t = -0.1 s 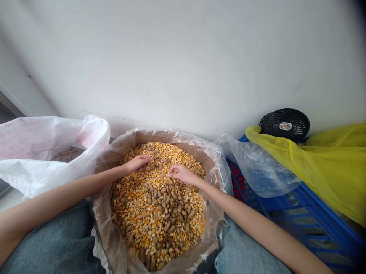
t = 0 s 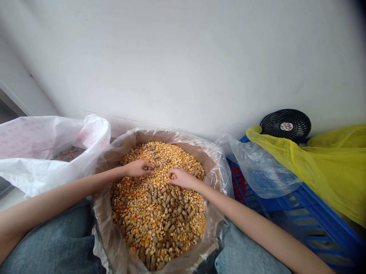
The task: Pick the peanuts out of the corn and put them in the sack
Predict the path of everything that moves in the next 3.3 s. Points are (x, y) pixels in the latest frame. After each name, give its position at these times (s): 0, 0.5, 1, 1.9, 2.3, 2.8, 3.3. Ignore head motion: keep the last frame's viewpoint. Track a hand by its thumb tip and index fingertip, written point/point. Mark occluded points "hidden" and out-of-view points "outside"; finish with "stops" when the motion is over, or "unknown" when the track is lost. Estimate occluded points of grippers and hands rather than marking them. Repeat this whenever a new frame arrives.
handful of peanuts in shells: (172, 176) (171, 178) (180, 172) hidden hidden (180, 176) (176, 184)
left hand: (154, 171)/(149, 174) (148, 184)/(147, 183) (148, 156)/(143, 162) (153, 190)/(157, 188) (151, 193)/(155, 190) (157, 168)/(156, 168) (91, 127)/(74, 123)
right hand: (168, 181)/(169, 178) (168, 183)/(170, 180) (175, 163)/(175, 169) (165, 195)/(162, 189) (166, 184)/(166, 184) (173, 168)/(174, 174) (168, 179)/(170, 185)

